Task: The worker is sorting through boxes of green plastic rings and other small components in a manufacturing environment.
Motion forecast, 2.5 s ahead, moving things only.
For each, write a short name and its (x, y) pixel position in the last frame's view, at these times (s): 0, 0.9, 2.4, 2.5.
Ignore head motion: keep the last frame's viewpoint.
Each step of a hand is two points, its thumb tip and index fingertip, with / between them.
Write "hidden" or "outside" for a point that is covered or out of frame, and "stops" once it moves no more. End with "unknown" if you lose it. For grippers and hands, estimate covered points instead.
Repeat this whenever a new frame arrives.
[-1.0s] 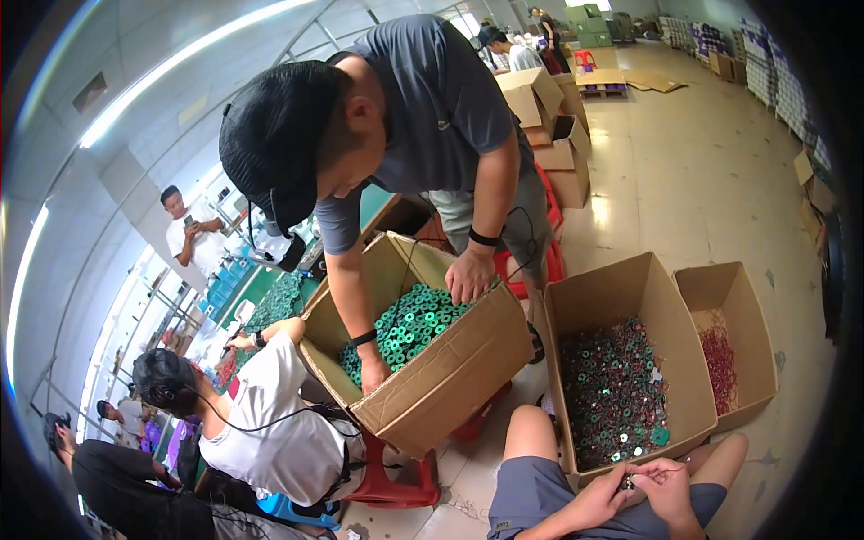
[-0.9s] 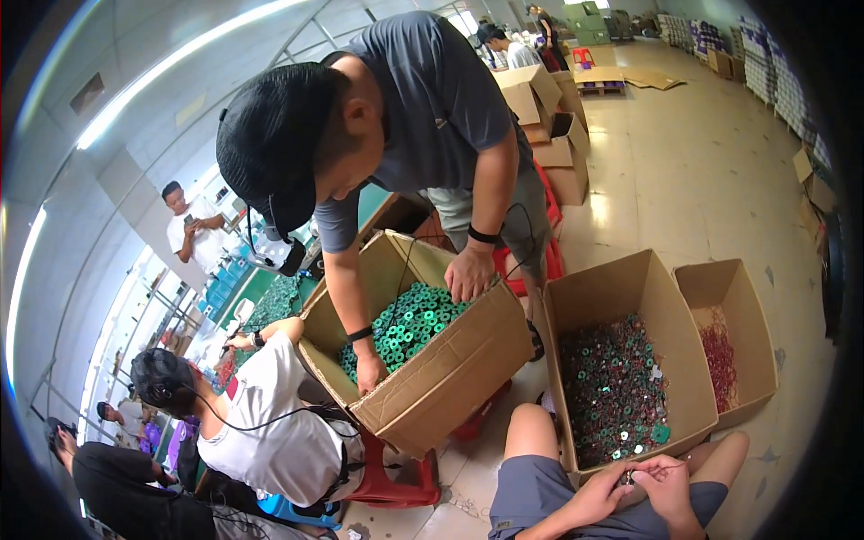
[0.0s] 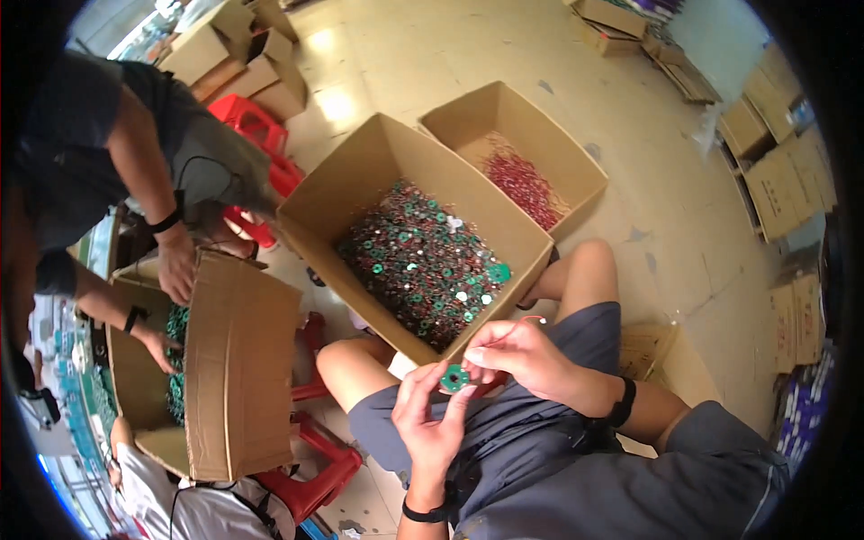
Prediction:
thin red wire: (513, 329) (528, 334) (510, 376) (512, 387)
right hand: (475, 355)/(472, 361) (477, 369)/(487, 368) (467, 367)/(478, 366) (467, 372)/(478, 370)

